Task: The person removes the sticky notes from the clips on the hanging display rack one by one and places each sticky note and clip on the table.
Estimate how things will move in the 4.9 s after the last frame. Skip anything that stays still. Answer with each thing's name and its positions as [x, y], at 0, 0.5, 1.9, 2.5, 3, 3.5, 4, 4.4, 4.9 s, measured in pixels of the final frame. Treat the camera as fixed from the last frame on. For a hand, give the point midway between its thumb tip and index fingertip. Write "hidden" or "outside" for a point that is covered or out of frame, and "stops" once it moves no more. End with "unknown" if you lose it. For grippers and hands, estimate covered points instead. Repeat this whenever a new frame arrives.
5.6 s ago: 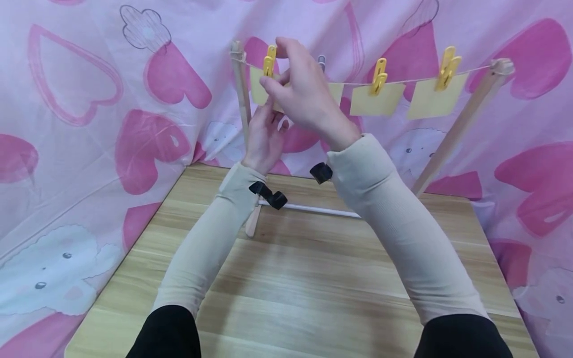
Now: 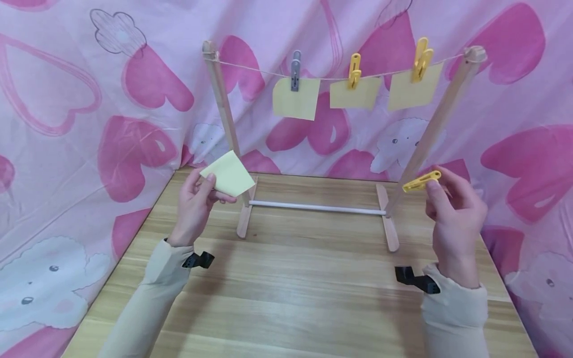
yellow sticky note: [228, 175] [227, 206] [228, 250] [229, 250] [229, 251] [231, 251] [225, 251] stops
yellow clothespin: [422, 181] [432, 226] [430, 271] [427, 276] [426, 277] [425, 284] stops
left hand: [215, 171] [214, 204] [223, 245] [224, 247] [226, 249] [226, 248] [232, 226] [209, 172] [225, 136]
right hand: [435, 175] [440, 221] [429, 271] [427, 275] [426, 276] [436, 267] [442, 246] [454, 207] [417, 151]

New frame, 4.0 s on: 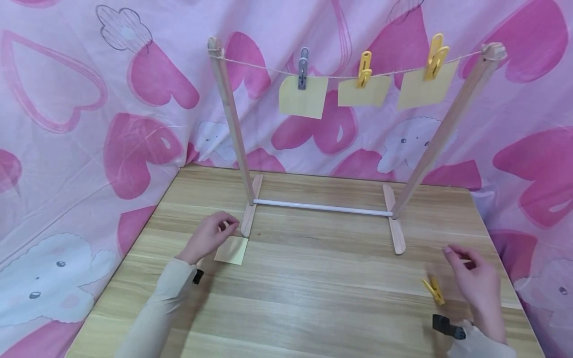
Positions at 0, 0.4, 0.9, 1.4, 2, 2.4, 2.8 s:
left hand: [236, 225] [213, 172] [230, 135] [271, 110] [291, 101] [297, 101] [300, 103]
right hand: [451, 250] [465, 210] [429, 153] [353, 114] [315, 73] [300, 59] [302, 53]

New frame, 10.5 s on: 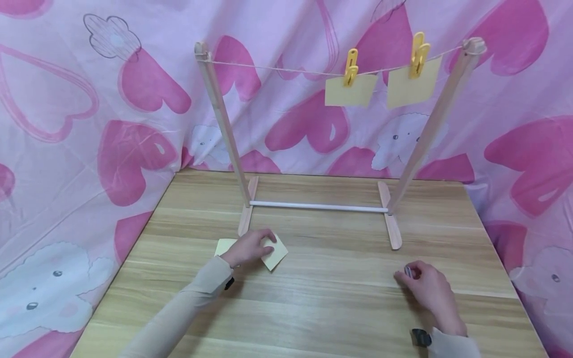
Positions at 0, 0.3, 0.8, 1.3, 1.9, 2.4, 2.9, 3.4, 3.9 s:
gray clothespin: [409, 271] [410, 275] [407, 279] [407, 276] [407, 288] stops
left hand: [275, 247] [275, 252] [275, 254] [275, 252] [276, 248] [269, 202] [268, 145] [294, 113] [326, 98]
right hand: [406, 272] [407, 278] [405, 283] [403, 276] [406, 263] [410, 228] [405, 158] [378, 83] [353, 58]

